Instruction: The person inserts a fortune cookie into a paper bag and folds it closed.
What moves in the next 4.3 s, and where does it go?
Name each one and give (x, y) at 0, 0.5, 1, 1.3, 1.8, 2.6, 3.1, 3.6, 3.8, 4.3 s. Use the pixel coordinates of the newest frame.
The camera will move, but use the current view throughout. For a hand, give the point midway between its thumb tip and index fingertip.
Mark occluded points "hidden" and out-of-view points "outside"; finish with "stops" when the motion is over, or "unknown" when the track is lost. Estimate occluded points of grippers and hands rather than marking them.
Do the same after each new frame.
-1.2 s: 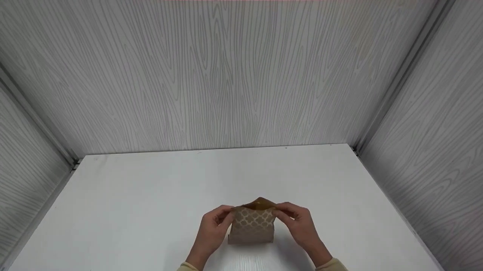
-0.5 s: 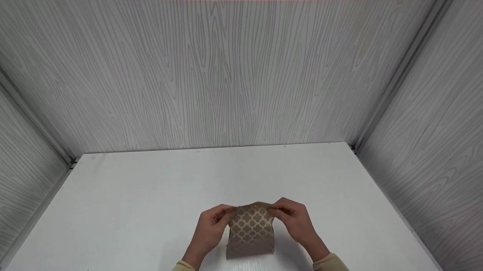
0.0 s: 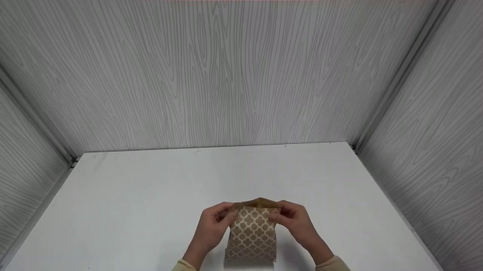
left hand: (238, 205) (238, 206) (238, 203) (237, 206) (244, 205) (252, 212) (251, 212) (246, 209) (244, 209) (240, 207)
right hand: (265, 207) (267, 207) (271, 204) (272, 206) (263, 211) (258, 214) (257, 215) (262, 214) (263, 212) (268, 210)

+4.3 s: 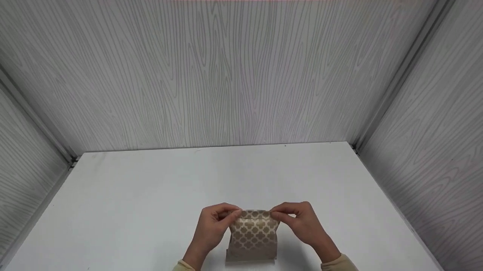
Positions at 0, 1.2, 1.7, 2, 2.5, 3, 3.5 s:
left hand: (239, 207) (247, 211) (243, 209) (240, 208) (236, 205) (232, 203) (225, 200)
right hand: (268, 209) (259, 212) (262, 211) (262, 210) (265, 206) (267, 204) (262, 197)

